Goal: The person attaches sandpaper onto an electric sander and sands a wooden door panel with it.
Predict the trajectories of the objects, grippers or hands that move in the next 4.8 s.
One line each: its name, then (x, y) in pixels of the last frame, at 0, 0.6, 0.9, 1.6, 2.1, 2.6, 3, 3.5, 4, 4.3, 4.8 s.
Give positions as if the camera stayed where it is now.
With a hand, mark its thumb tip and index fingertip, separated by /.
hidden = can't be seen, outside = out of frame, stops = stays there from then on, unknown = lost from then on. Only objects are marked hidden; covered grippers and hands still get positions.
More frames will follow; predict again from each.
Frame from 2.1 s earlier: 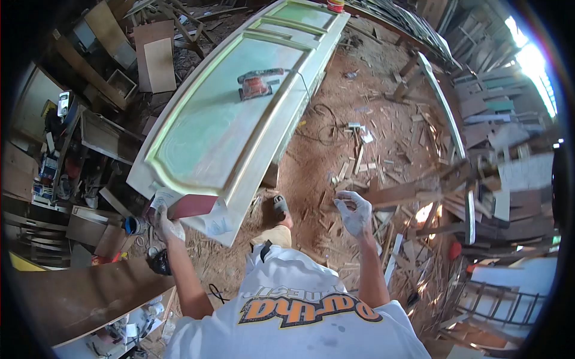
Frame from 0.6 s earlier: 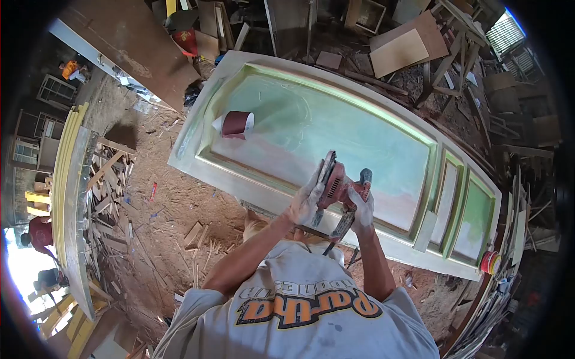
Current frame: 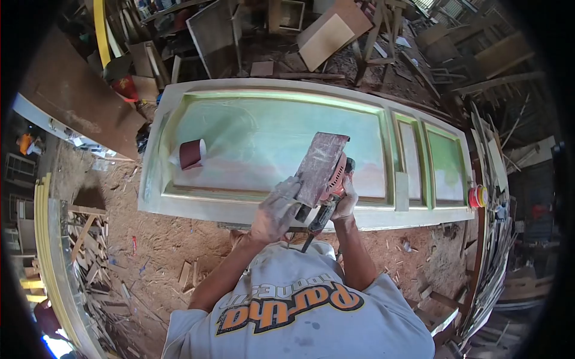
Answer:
red electric sander: (334, 180) (318, 176) (319, 167) (314, 155) (311, 153) (296, 177) (290, 208) (298, 202) (296, 206) (294, 203) (290, 200)
worn gray sandpaper sheet: (320, 167) (294, 161) (293, 157) (288, 143) (283, 146) hidden hidden hidden hidden (279, 185) (226, 167)
left hand: (297, 207)/(297, 184) (276, 190)/(273, 169) (284, 192)/(290, 178) (282, 176)/(288, 170) (258, 179)/(277, 157) (228, 180)/(254, 151) (240, 174)/(275, 176) (264, 194)/(270, 178) (270, 194)/(279, 200) (258, 184)/(267, 191) (214, 168)/(225, 171)
right hand: (348, 174)/(335, 171) (328, 173)/(330, 169) (325, 167)/(328, 162) (314, 164)/(325, 159) (313, 162)/(324, 154) (304, 193)/(314, 167) (313, 229)/(311, 204) (315, 220)/(306, 217) (313, 223)/(299, 223) (312, 221)/(300, 223) (312, 218)/(307, 203)

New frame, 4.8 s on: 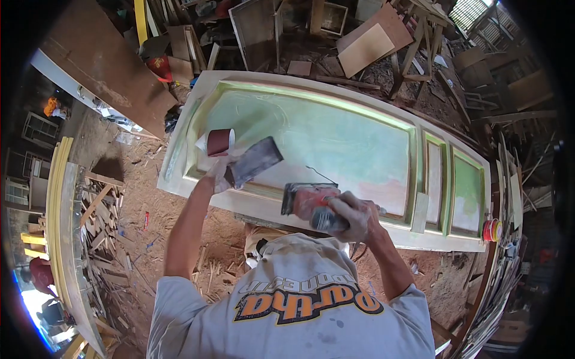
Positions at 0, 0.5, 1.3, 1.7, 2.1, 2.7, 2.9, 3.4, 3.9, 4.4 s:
red electric sander: (313, 204) (332, 173) (328, 175) (321, 169) (321, 169) (334, 169) (343, 165) (327, 182) (339, 180) (327, 185)
curled maroon sandpaper strip: (218, 142) (218, 142) (231, 142) (264, 155) (275, 174) (268, 176) (266, 167) (285, 159) (268, 172) (287, 155)
worn gray sandpaper sheet: (255, 162) (242, 172) (251, 163) stops
left hand: (240, 159)/(251, 164) (239, 181)/(234, 182) (223, 158)/(219, 156) (254, 161)/(257, 155) (246, 165)/(246, 164) (248, 171)/(252, 161) (252, 156)/(255, 145) (277, 153)/(281, 143) (246, 159)/(251, 154) (266, 169)/(286, 151)
right hand: (330, 225)/(328, 209) (337, 180)/(347, 164) (329, 184)/(342, 164) (299, 169)/(310, 145) (326, 170)/(337, 150) (338, 182)/(351, 168) (347, 183)/(362, 165) (336, 205)/(354, 173) (348, 197)/(364, 169) (340, 209)/(354, 172)

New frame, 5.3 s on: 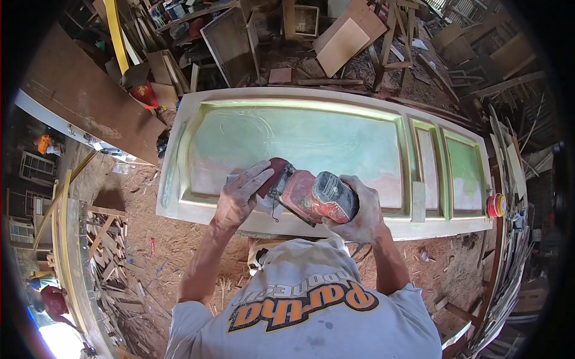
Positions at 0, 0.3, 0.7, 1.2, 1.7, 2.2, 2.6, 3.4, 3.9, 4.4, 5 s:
red electric sander: (310, 195) (311, 197) (306, 202) (303, 208) (305, 209) (306, 209) (307, 213) (307, 221) (307, 220) (308, 215) (309, 212)
curled maroon sandpaper strip: (272, 176) (274, 178) (273, 183) (272, 192) (272, 194) (273, 196) (274, 199) (274, 204) (274, 204) (271, 198) (263, 200)
left hand: (253, 192)/(272, 170) (254, 193)/(273, 172) (254, 206)/(274, 179) (262, 222)/(271, 187) (264, 231)/(273, 191) (263, 234)/(274, 195) (261, 230)/(273, 196) (257, 237)/(273, 203) (258, 236)/(274, 202) (274, 236)/(271, 195) (277, 241)/(269, 186)
right hand: (328, 218)/(337, 180) (326, 219)/(337, 181) (325, 224)/(333, 188) (322, 229)/(329, 192) (325, 231)/(330, 193) (328, 232)/(331, 194) (328, 237)/(331, 198) (329, 243)/(331, 204) (330, 243)/(331, 204) (328, 239)/(332, 200) (327, 238)/(335, 194)

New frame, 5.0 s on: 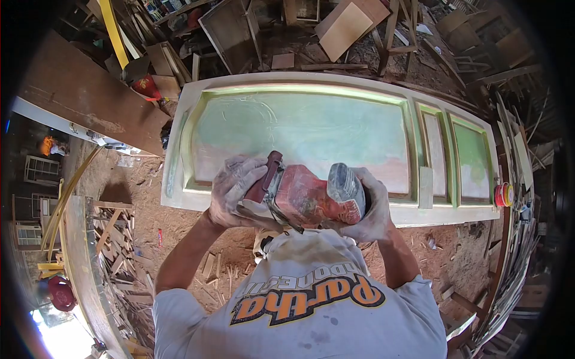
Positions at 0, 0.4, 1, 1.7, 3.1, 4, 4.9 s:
red electric sander: (308, 194) (309, 196) (308, 191) (320, 172) (355, 158) (363, 127) (361, 127)
curled maroon sandpaper strip: (261, 182) (261, 181) (264, 170) (277, 150) (287, 132) (309, 175) (315, 158)
left hand: (277, 226)/(266, 168) (287, 226)/(265, 166) (295, 220)/(266, 153) (294, 183)/(283, 170) (292, 165)/(254, 127) (297, 170)/(308, 152) (305, 152)/(304, 149)
right hand: (329, 222)/(337, 175) (330, 224)/(336, 173) (322, 222)/(334, 178) (331, 199)/(345, 170) (365, 184)/(377, 148) (379, 143)/(383, 137) (360, 150)/(388, 139)

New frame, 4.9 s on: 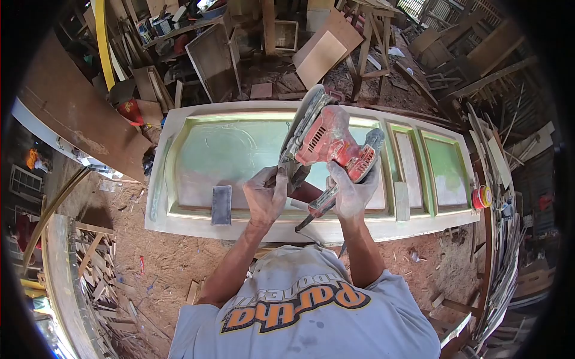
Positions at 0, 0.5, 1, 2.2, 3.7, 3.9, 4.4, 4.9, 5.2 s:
red electric sander: (331, 144) (331, 144) (312, 181) (288, 170) (288, 170) (288, 170) (288, 170) (288, 170) (301, 187)
curled maroon sandpaper strip: (292, 175) (291, 175) (247, 185) (245, 203) (243, 202) (239, 206) (233, 211) (206, 213) (204, 189)
torn-off maroon sandpaper sheet: hidden hidden hidden hidden hidden hidden (256, 191) (266, 183) (274, 190)
left hand: (283, 170)/(282, 168) (280, 171)/(281, 168) (231, 182)/(231, 182) (237, 189)/(231, 186) (236, 184)/(237, 182) (233, 182)/(233, 182) (229, 181)/(224, 181) (193, 199)/(193, 197) (208, 180)/(199, 167)
right hand: (331, 163)/(355, 152) (327, 168)/(355, 156) (322, 176)/(320, 173) (245, 182)/(244, 181) (250, 180)/(249, 179) (251, 181)/(251, 182) (256, 192)/(251, 186) (285, 184)/(288, 162) (315, 182)/(320, 185)

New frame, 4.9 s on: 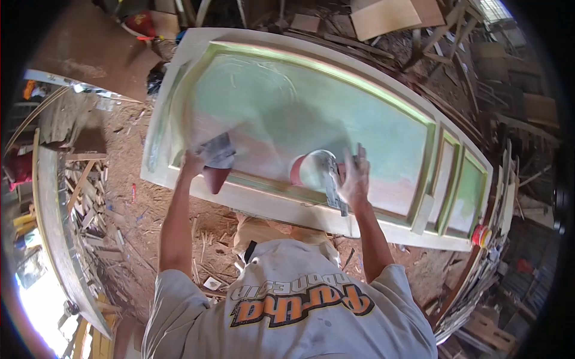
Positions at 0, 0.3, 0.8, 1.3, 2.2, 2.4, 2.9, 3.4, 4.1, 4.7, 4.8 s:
red electric sander: (340, 182) (346, 182) (348, 186) (382, 209) (385, 267) (380, 268) (370, 254) (363, 256) (360, 260) (362, 269) (359, 266)
curled maroon sandpaper strip: (217, 163) (222, 148) (213, 158) stops
torn-off maroon sandpaper sheet: (308, 165) (309, 166) (321, 153) (337, 184) (317, 176) (321, 182) (321, 183) (326, 190) (319, 200) (324, 205) (323, 203)
left hand: (206, 153)/(204, 149) (234, 149)/(225, 131) (324, 175)/(305, 151) (333, 208)/(329, 187) (317, 219)/(313, 209) (315, 221)/(308, 214) (307, 222)/(310, 222) (309, 220)/(305, 213) (312, 231)/(289, 230) (320, 238)/(300, 227) (320, 237)/(302, 230)
right hand: (330, 175)/(343, 150) (359, 175)/(361, 175) (360, 174)/(352, 181) (394, 189)/(378, 191) (384, 216)/(376, 214) (386, 217)/(369, 217) (380, 209)/(362, 213) (378, 208)/(357, 219) (377, 212)/(356, 228) (372, 221)/(351, 228) (367, 218)/(349, 221)

